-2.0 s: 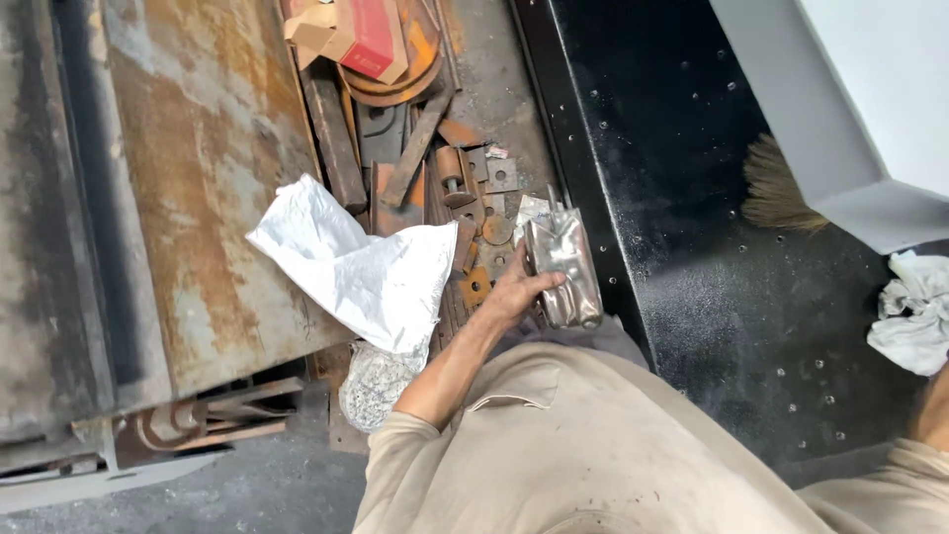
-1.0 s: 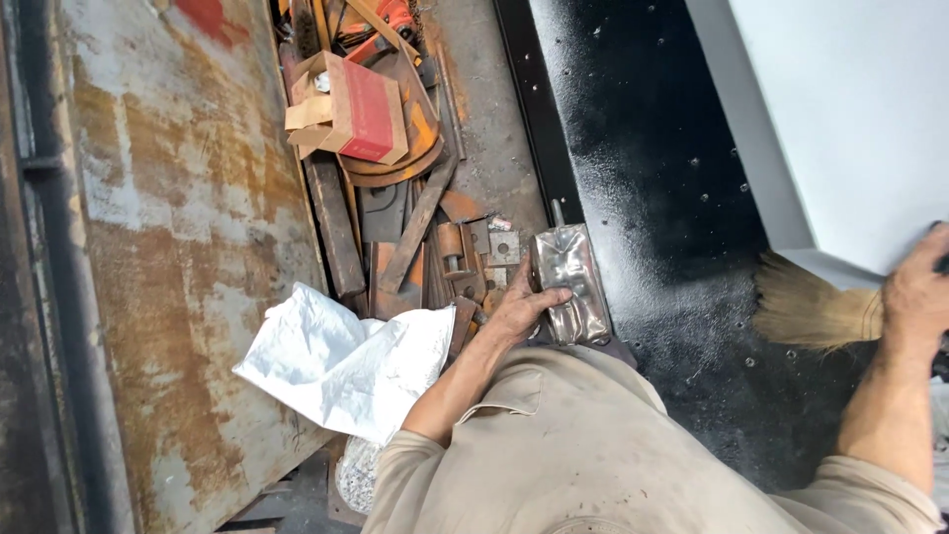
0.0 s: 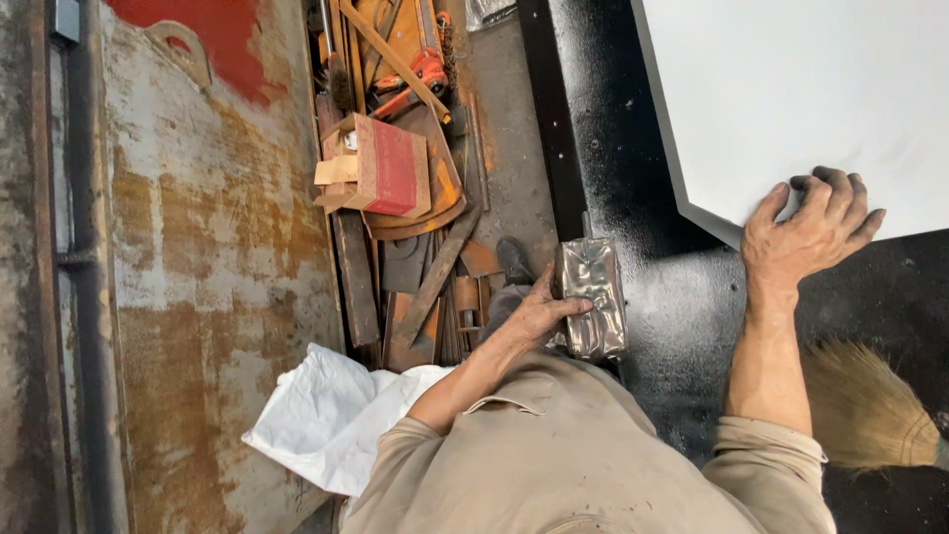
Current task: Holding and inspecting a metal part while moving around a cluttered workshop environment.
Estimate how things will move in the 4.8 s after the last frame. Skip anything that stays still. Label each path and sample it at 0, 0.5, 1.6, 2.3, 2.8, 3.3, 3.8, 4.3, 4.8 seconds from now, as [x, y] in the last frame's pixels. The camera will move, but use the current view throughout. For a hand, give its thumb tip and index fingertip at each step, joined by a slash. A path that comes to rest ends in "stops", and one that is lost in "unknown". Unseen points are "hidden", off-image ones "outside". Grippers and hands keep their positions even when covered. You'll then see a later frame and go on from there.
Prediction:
plastic-wrapped remote control with antenna: [593, 298] [505, 164] outside outside outside outside outside outside outside
large light-grey metal panel: [801, 111] outside outside outside outside outside outside outside outside
left hand: [585, 305]/[577, 256] [497, 167]/[495, 142] outside outside outside outside outside outside outside
right hand: [787, 206]/[791, 197] [668, 79]/[688, 73] outside outside outside outside outside outside outside

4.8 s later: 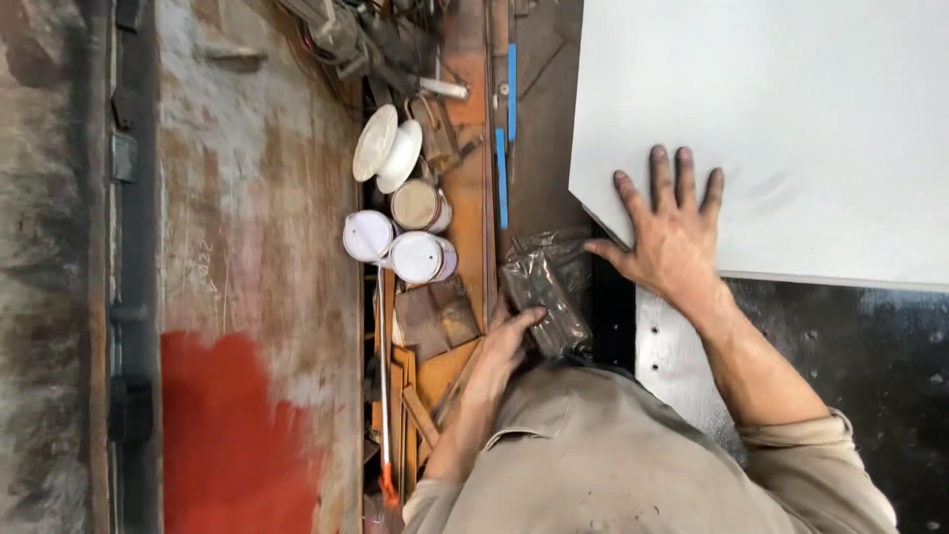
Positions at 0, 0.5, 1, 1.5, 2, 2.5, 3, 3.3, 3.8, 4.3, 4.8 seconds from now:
plastic-wrapped remote control with antenna: [544, 303] [519, 181] [517, 106] outside outside outside outside outside outside outside outside
large light-grey metal panel: [764, 141] outside outside outside outside outside outside outside outside outside outside
left hand: [540, 305]/[517, 270] [513, 189]/[495, 164] [512, 109]/[496, 90] outside outside outside outside outside outside outside outside
right hand: [592, 233]/[622, 164] [555, 92]/[566, 8] outside outside outside outside outside outside outside outside outside

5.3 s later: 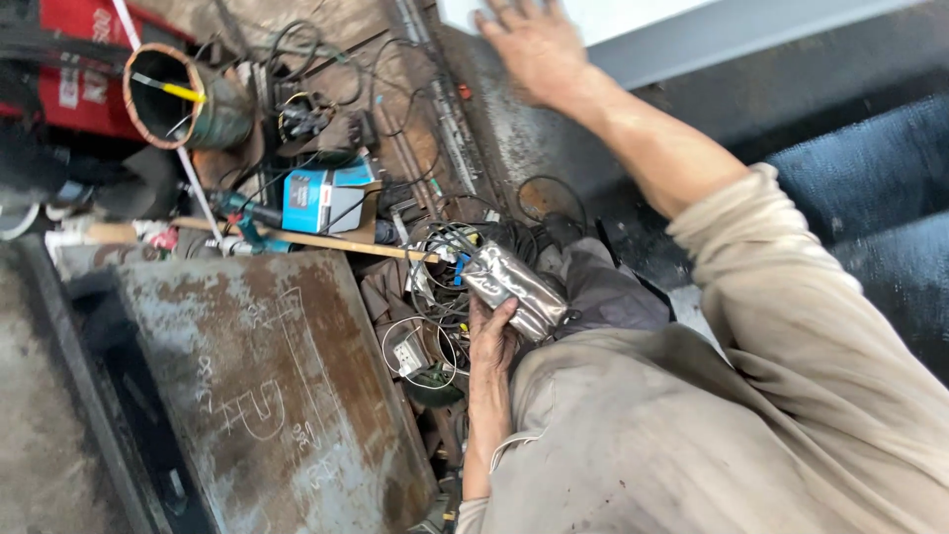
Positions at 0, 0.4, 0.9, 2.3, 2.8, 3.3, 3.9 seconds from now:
plastic-wrapped remote control with antenna: [515, 292] [527, 242] [543, 179] outside outside [560, 14] [575, 36]
large light-grey metal panel: [652, 33] outside outside hidden hidden hidden hidden
left hand: [514, 305]/[486, 272] [527, 250]/[499, 222] [541, 184]/[512, 156] [534, 1]/outside [550, 12]/outside [570, 26]/[536, 3] [590, 37]/[554, 17]
right hand: [529, 71]/[482, 13] outside outside unknown

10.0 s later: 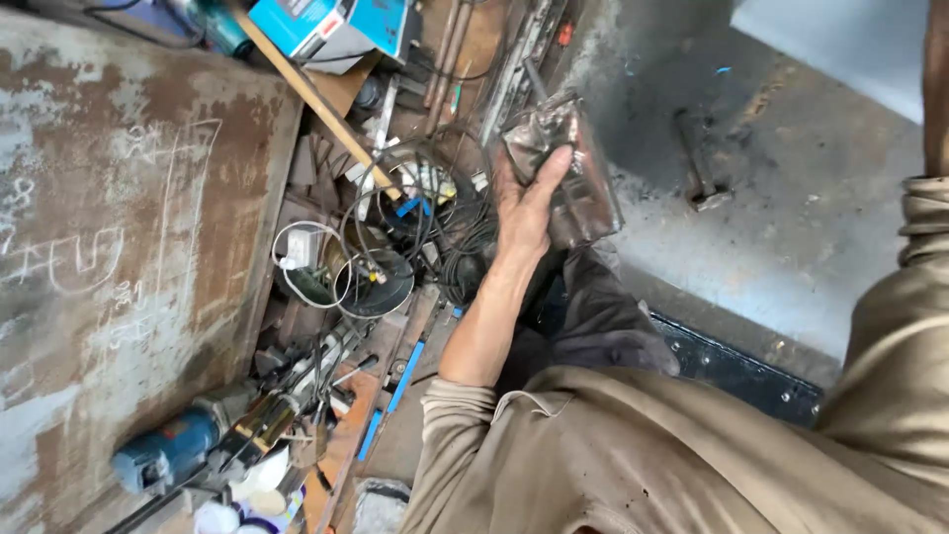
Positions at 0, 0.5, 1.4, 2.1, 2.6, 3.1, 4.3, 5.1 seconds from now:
plastic-wrapped remote control with antenna: [562, 171] [553, 194] [541, 208] [539, 218] [540, 222] [557, 228] [568, 224] [550, 230]
large light-grey metal panel: hidden [910, 8] [877, 4] [852, 23] [859, 58] [861, 77] [807, 90] [768, 102]
left hand: [561, 156]/[529, 122] [554, 173]/[538, 149] [540, 187]/[527, 167] [538, 196]/[527, 182] [540, 198]/[532, 185] [559, 204]/[548, 191] [578, 200]/[561, 191] [556, 208]/[534, 202]

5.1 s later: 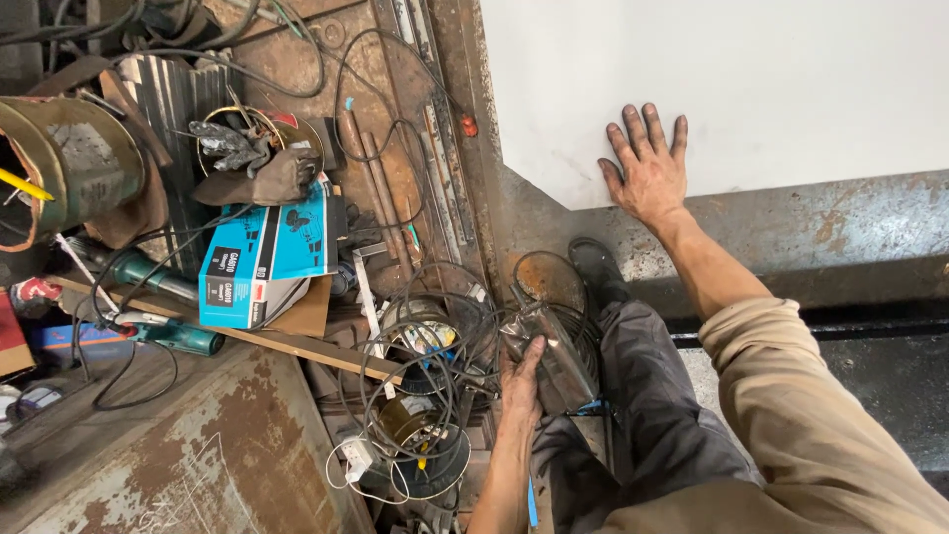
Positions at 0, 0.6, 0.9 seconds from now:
large light-grey metal panel: [712, 92] [696, 88] [689, 91]
right hand: [603, 168]/[611, 132] [591, 163]/[597, 127] [584, 157]/[592, 121]

